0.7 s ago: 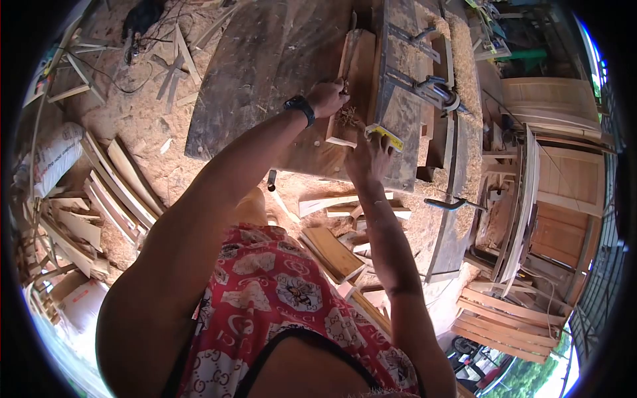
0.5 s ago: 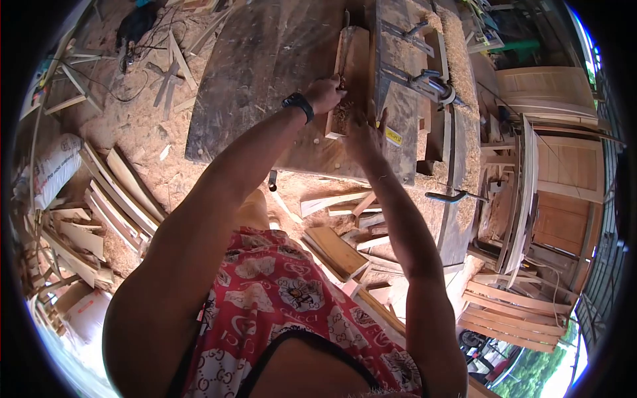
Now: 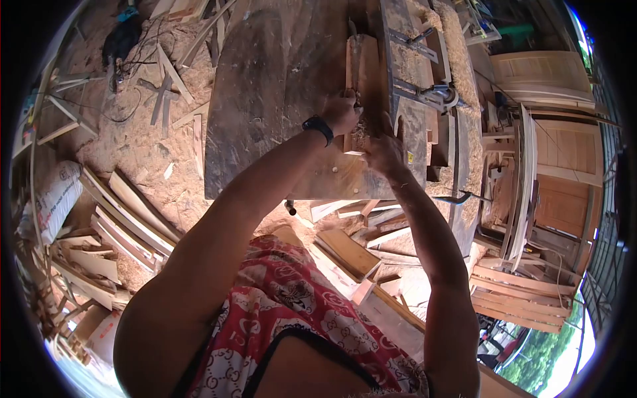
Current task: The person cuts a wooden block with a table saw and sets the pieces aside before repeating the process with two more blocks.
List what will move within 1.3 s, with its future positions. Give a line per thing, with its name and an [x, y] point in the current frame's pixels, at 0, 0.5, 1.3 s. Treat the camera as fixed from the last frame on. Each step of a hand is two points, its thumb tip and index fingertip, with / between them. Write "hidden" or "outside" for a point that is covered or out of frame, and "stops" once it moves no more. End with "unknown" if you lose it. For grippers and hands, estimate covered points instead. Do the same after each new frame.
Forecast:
reddish-brown wooden block: [362, 92] [361, 84] [360, 60]
left hand: [361, 106]/[355, 96] [354, 114]/[356, 102] [351, 95]/[352, 77]
right hand: [364, 148]/[368, 115] [372, 138]/[370, 107] [371, 114]/[371, 84]

